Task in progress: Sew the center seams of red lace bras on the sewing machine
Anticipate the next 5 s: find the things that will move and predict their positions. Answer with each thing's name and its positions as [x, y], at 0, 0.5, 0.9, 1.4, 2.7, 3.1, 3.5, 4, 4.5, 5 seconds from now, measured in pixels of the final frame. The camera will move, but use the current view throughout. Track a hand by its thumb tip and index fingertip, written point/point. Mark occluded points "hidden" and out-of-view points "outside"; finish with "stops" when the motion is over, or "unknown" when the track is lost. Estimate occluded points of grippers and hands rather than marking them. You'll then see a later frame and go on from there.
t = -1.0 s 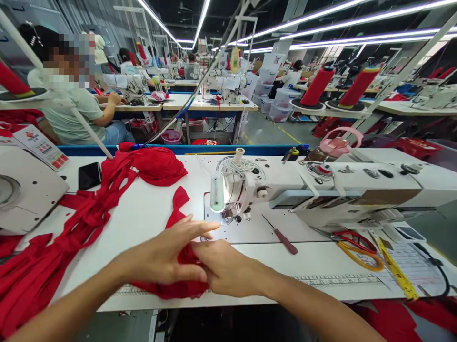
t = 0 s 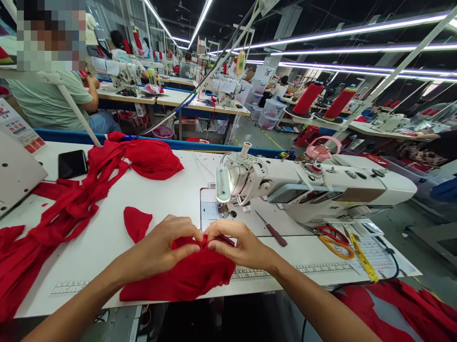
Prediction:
red lace bra: [189, 271] [196, 273] [198, 281] [202, 279] [200, 285] [205, 283] [212, 279] [213, 281] [211, 285] [201, 284]
left hand: [197, 242]/[202, 245] [189, 242]/[201, 253] [204, 257]/[207, 256] [196, 253]/[208, 255] [210, 273]/[207, 280] [206, 265]/[210, 273] [207, 269]/[215, 278] [215, 257]/[216, 248] [222, 251]/[229, 258] [223, 262]/[225, 267]
right hand: [209, 244]/[211, 249] [215, 248]/[215, 252] [219, 250]/[215, 253] [221, 248]/[219, 253] [229, 272]/[220, 279] [236, 268]/[234, 273] [242, 276]/[238, 283] [243, 272]/[239, 279] [247, 265]/[247, 267] [244, 265]/[243, 268]

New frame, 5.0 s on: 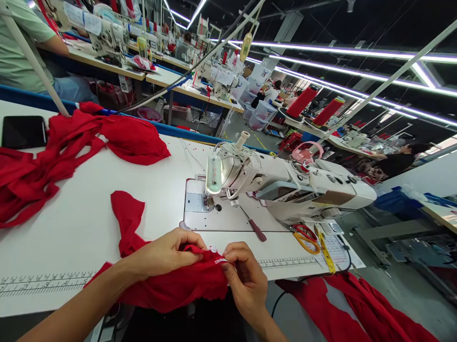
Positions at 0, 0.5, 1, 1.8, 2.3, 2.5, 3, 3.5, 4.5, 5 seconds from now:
red lace bra: [179, 280] [176, 277] [175, 279] [177, 280] [185, 285] [186, 286] [188, 286] [190, 286] [189, 285] [195, 284]
right hand: [227, 259]/[226, 263] [227, 263]/[225, 267] [223, 263]/[218, 260] [208, 252]/[208, 256] [210, 258]/[213, 259] [214, 257]/[217, 261] [217, 260]/[220, 265] [220, 260]/[224, 263] [213, 251]/[216, 256] [216, 253]/[219, 261]

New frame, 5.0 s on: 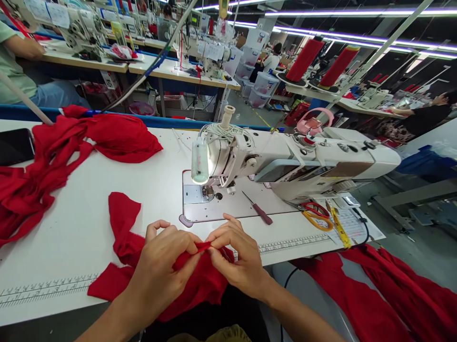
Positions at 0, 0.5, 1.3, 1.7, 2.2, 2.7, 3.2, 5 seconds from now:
red lace bra: [191, 280] [192, 282] [186, 276] [185, 275] [186, 277] [190, 280] [188, 281] [164, 201]
left hand: [196, 245]/[192, 258] [194, 248]/[187, 261] [195, 246]/[191, 243] [194, 247]/[193, 244] [195, 249]/[191, 245] [197, 247]/[192, 238] [195, 245]/[202, 246] [200, 206]/[208, 201]
right hand: [213, 245]/[215, 254] [214, 248]/[214, 257] [221, 247]/[213, 254] [224, 249]/[213, 256] [223, 247]/[213, 255] [208, 246]/[207, 247] [209, 242]/[209, 252] [209, 212]/[208, 210]

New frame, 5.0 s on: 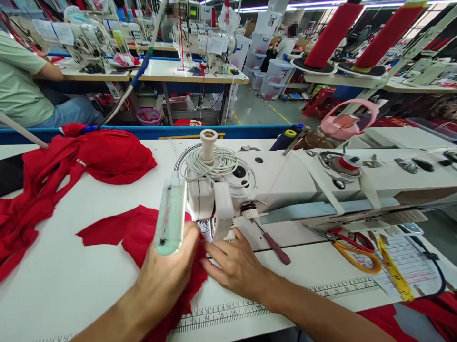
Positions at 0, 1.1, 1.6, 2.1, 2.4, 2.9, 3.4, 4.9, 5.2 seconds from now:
red lace bra: [146, 242] [154, 246] [154, 252] [155, 256] [154, 256] [150, 257] [150, 255] [105, 286] [114, 312]
left hand: [190, 246]/[203, 237] [188, 234]/[196, 230] [186, 241]/[198, 229] [188, 242]/[200, 230] [188, 237]/[199, 227] [190, 229]/[190, 234] [193, 241]/[202, 234] [102, 270]/[113, 256] [85, 307]/[117, 276]
right hand: [204, 254]/[203, 248] [205, 238]/[203, 232] [205, 238]/[207, 243] [207, 237]/[201, 230] [214, 233]/[216, 242] [217, 233]/[219, 243] [216, 235]/[212, 240] [171, 331]/[162, 337] outside

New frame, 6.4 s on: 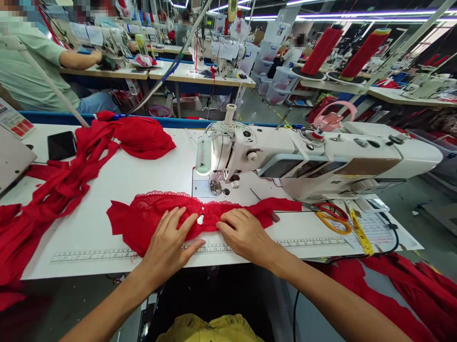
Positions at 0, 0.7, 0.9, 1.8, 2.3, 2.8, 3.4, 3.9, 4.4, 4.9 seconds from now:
red lace bra: [200, 215] [197, 231] [187, 231] [234, 193] [222, 213] [221, 212] stops
left hand: [199, 236]/[196, 214] [167, 244]/[188, 238] [160, 248]/[181, 236] [113, 213]/[135, 184] [213, 232]/[223, 217] [214, 226]/[219, 215] [213, 235]/[221, 220] [210, 228]/[221, 225] [219, 221]/[224, 216] [224, 230]/[226, 222]
right hand: [226, 223]/[218, 225] [228, 224]/[215, 219] [254, 221]/[238, 211] [325, 211]/[295, 194] [232, 227]/[223, 217] [232, 228]/[224, 224] [231, 230]/[220, 226] [237, 222]/[230, 218] [230, 222]/[225, 214] [226, 202]/[221, 198]

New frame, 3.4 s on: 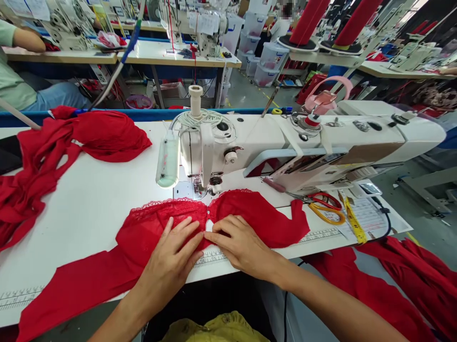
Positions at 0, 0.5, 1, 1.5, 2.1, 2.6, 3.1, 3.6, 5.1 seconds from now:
left hand: [198, 248]/[205, 230] [194, 241]/[207, 235] [202, 232]/[209, 225] [209, 244]/[211, 233] [209, 256]/[212, 240] [202, 230]/[202, 221] [201, 233]/[197, 205] [201, 238]/[195, 205] [202, 238]/[196, 204]
right hand: [218, 239]/[205, 236] [224, 231]/[216, 226] [215, 231]/[210, 222] [210, 208]/[205, 203] [205, 207]/[201, 206] [212, 225]/[206, 209] [213, 239]/[208, 204] [215, 243]/[210, 206] [215, 243]/[210, 206]

